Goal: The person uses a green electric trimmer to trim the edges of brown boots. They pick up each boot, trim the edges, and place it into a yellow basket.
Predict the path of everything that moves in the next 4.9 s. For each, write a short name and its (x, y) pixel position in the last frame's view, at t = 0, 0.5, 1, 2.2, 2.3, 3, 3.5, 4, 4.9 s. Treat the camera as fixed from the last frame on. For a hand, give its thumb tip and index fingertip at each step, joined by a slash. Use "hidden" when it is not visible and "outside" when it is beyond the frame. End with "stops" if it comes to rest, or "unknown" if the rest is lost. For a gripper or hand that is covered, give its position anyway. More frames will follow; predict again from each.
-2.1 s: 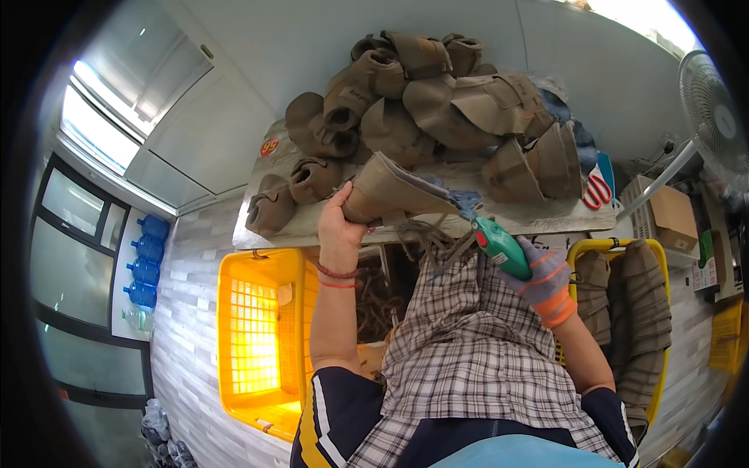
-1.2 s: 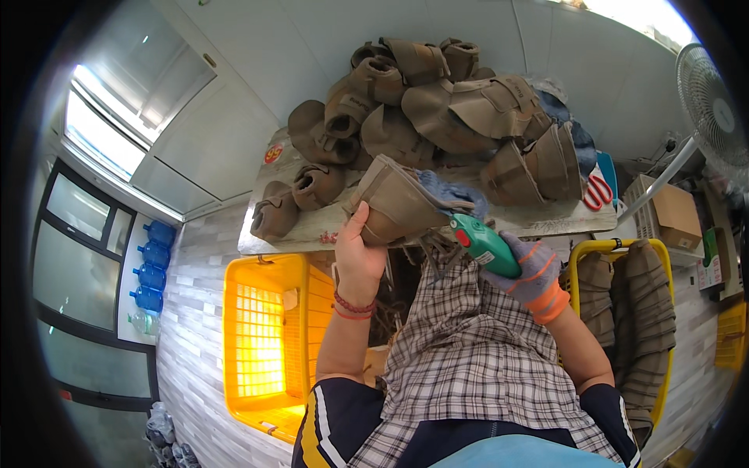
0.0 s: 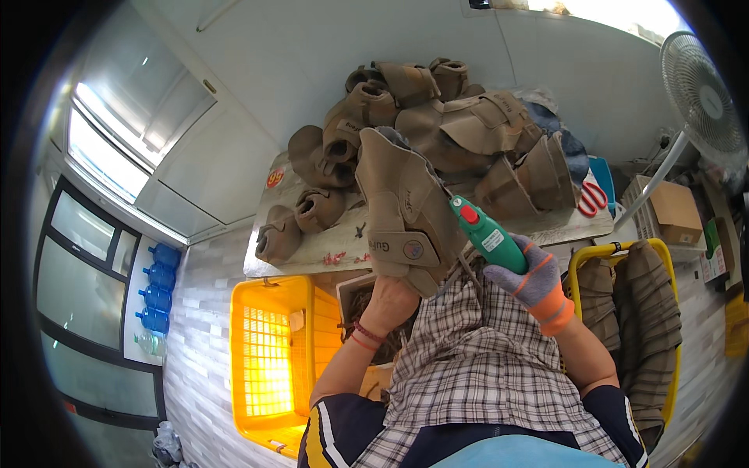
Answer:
green electric trimmer: (488, 236) (540, 217) (582, 249) (508, 262) (509, 264) (487, 267) (478, 253) (484, 234) (554, 238)
brown boot upper: (404, 211) (389, 138) (381, 65) stops
brown boot upper: (504, 190) (504, 190) (504, 190) (393, 231) (394, 231) (402, 230) (396, 212) (403, 205) (307, 114)
left hand: (420, 279)/(434, 262) (384, 197)/(392, 175) (454, 155)/(448, 150) (339, 234)/(354, 225) (343, 234)/(358, 223) (355, 240)/(367, 220) (389, 269)/(380, 240) (414, 280)/(423, 264) (307, 118)/(290, 102)
right hand: (486, 274)/(501, 239) (536, 249)/(544, 232) (573, 274)/(581, 263) (515, 285)/(529, 246) (514, 288)/(528, 248) (494, 293)/(506, 251) (479, 290)/(490, 243) (483, 272)/(497, 233) (548, 269)/(555, 251)

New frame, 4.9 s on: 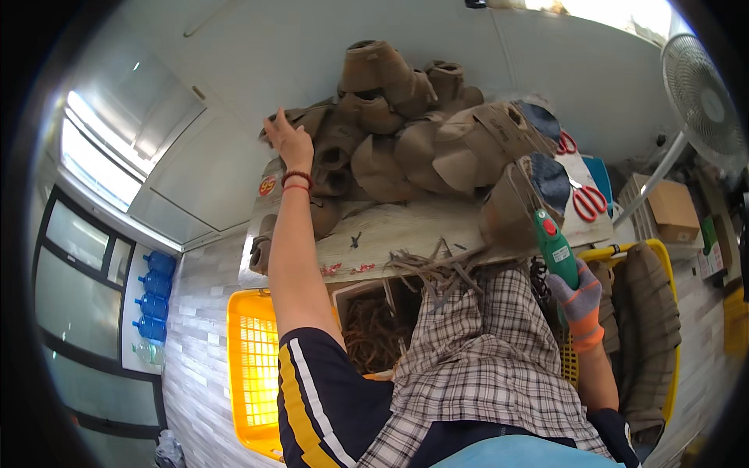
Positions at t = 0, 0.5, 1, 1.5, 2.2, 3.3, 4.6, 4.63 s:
green electric trimmer: (555, 248) (576, 258) (520, 269) (499, 274) (488, 289) (472, 275) (578, 248) (582, 252)
brown boot upper: (298, 124) (274, 212) stops
brown boot upper: (517, 206) (526, 203) (413, 237) (410, 246) (404, 262) (375, 252) (310, 123) (315, 118)
left hand: (298, 127)/(281, 110) (506, 223)/(498, 205) (347, 245)/(364, 231) unknown
right hand: (549, 280)/(556, 261) (566, 280)/(575, 267) (519, 298)/(535, 260) (506, 297)/(517, 259) (494, 313)/(508, 272) (474, 313)/(484, 263) (572, 278)/(578, 262) (574, 278)/(580, 264)

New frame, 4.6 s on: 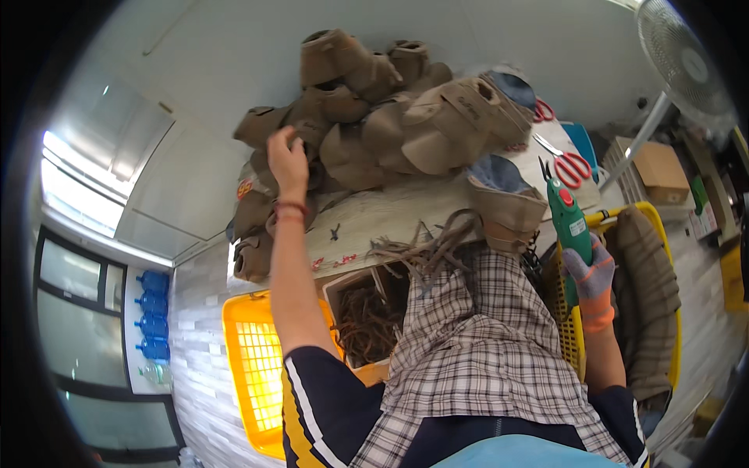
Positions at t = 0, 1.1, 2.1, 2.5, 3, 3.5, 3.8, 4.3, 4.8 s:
green electric trimmer: (569, 222) (508, 257) (490, 262) (468, 257) (466, 248) (483, 233) (491, 214) (549, 209) (565, 222)
brown boot upper: (507, 204) (383, 231) (393, 229) (376, 220) (371, 211) (395, 211) (415, 217) (256, 80) (259, 124)
left hand: (304, 143)/(300, 137) (324, 233)/(344, 222) (345, 253)/(356, 225) (359, 277)/(347, 234) (394, 278)/(390, 256) (425, 287)/(426, 264) (435, 293)/(447, 274) (269, 123)/(252, 109) (462, 266)/(464, 247)
right hand: (563, 251)/(569, 235) (514, 280)/(529, 243) (496, 288)/(508, 244) (474, 293)/(481, 244) (470, 286)/(478, 236) (484, 270)/(494, 233) (494, 252)/(501, 225) (546, 240)/(550, 222) (562, 251)/(566, 240)

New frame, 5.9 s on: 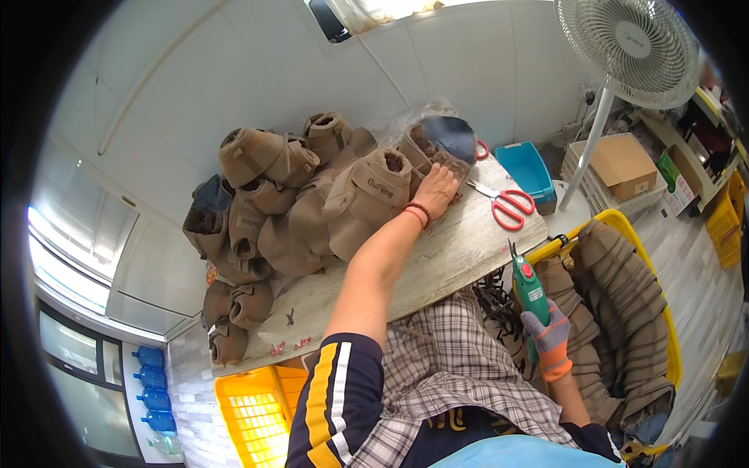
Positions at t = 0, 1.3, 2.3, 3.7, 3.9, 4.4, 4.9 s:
green electric trimmer: (530, 292) (539, 295) (449, 301) (418, 319) (412, 316) (411, 302) (426, 285)
brown boot upper: (433, 152) (477, 229) (296, 266) (307, 277) (311, 276) (317, 262) (340, 253)
brown boot upper: hidden (500, 196) (482, 216) stops
left hand: (445, 193)/(451, 185) (445, 236)/(447, 236) (226, 278)/(249, 262) (276, 328)/(267, 288) (297, 336)/(282, 296) (342, 330)/(339, 314) (367, 337)/(372, 319)
right hand: (523, 317)/(531, 303) (531, 318)/(538, 306) (456, 325)/(471, 287) (428, 351)/(434, 304) (419, 354)/(424, 303) (416, 345)/(425, 292) (427, 326)/(438, 288)

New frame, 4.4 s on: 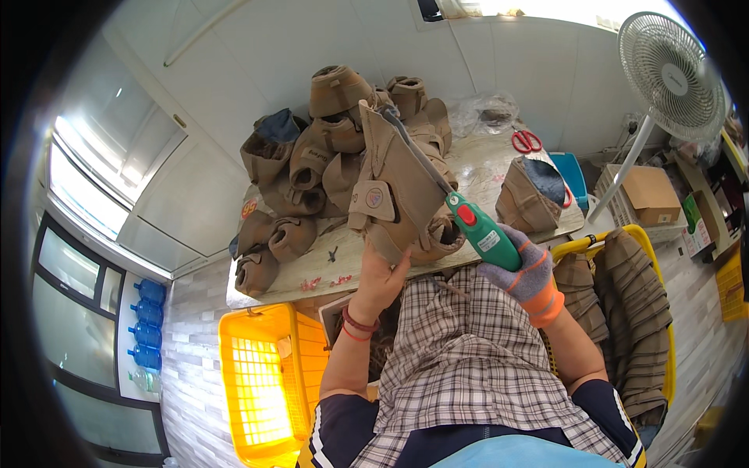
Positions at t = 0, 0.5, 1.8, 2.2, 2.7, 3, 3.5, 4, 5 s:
green electric trimmer: (482, 233) (497, 221) (612, 246) (616, 257) (615, 263) (608, 256) (536, 253) (515, 253) (505, 238)
brown boot upper: (398, 187) (416, 187) (485, 149) stops
brown boot upper: (530, 194) (530, 194) (530, 194) (535, 190) (522, 213) (511, 197) (420, 191) (415, 196) (427, 177)
left hand: (409, 252)/(410, 236) (425, 269)/(436, 250) (508, 202)/(504, 214) (508, 185)/(501, 186) (514, 244)/(512, 244) (503, 197)/(506, 201) (367, 180)/(382, 176) (364, 189)/(380, 185) (397, 211)/(396, 179)
right hand: (479, 273)/(494, 227) (494, 255)/(503, 228) (606, 263)/(604, 262) (610, 276)/(609, 274) (606, 283)/(607, 282) (598, 276)/(604, 266) (534, 275)/(557, 243) (518, 275)/(538, 237) (502, 269)/(524, 227)

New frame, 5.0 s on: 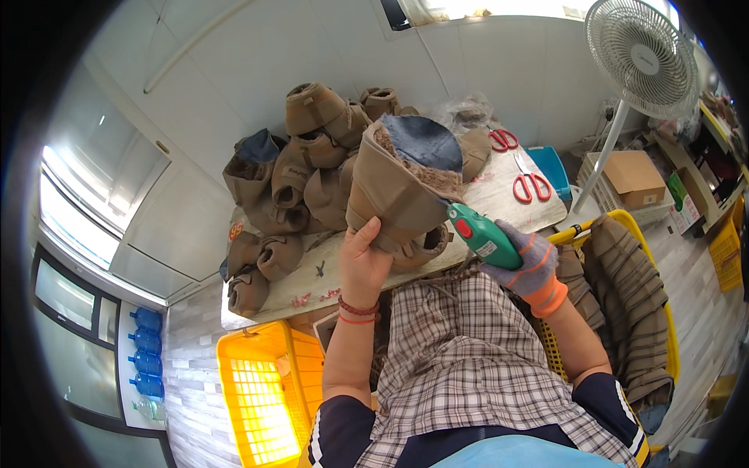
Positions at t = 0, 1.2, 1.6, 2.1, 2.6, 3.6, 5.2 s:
green electric trimmer: (483, 236) (474, 220) (474, 216) (492, 202) (466, 209) stops
brown boot upper: (400, 185) (391, 182) (396, 203) (340, 250) (345, 255) stops
left hand: (374, 220)/(370, 190) (400, 259)/(407, 237) (394, 278)/(406, 257) (345, 306)/(344, 295) (349, 287)/(347, 273) (411, 323)/(414, 312) (410, 289)/(417, 284)
right hand: (483, 267)/(500, 224) (471, 255)/(482, 225) (474, 249)/(480, 227) (484, 213)/(500, 205) (511, 192)/(525, 181) (480, 248)/(478, 236) (483, 260)/(482, 242)

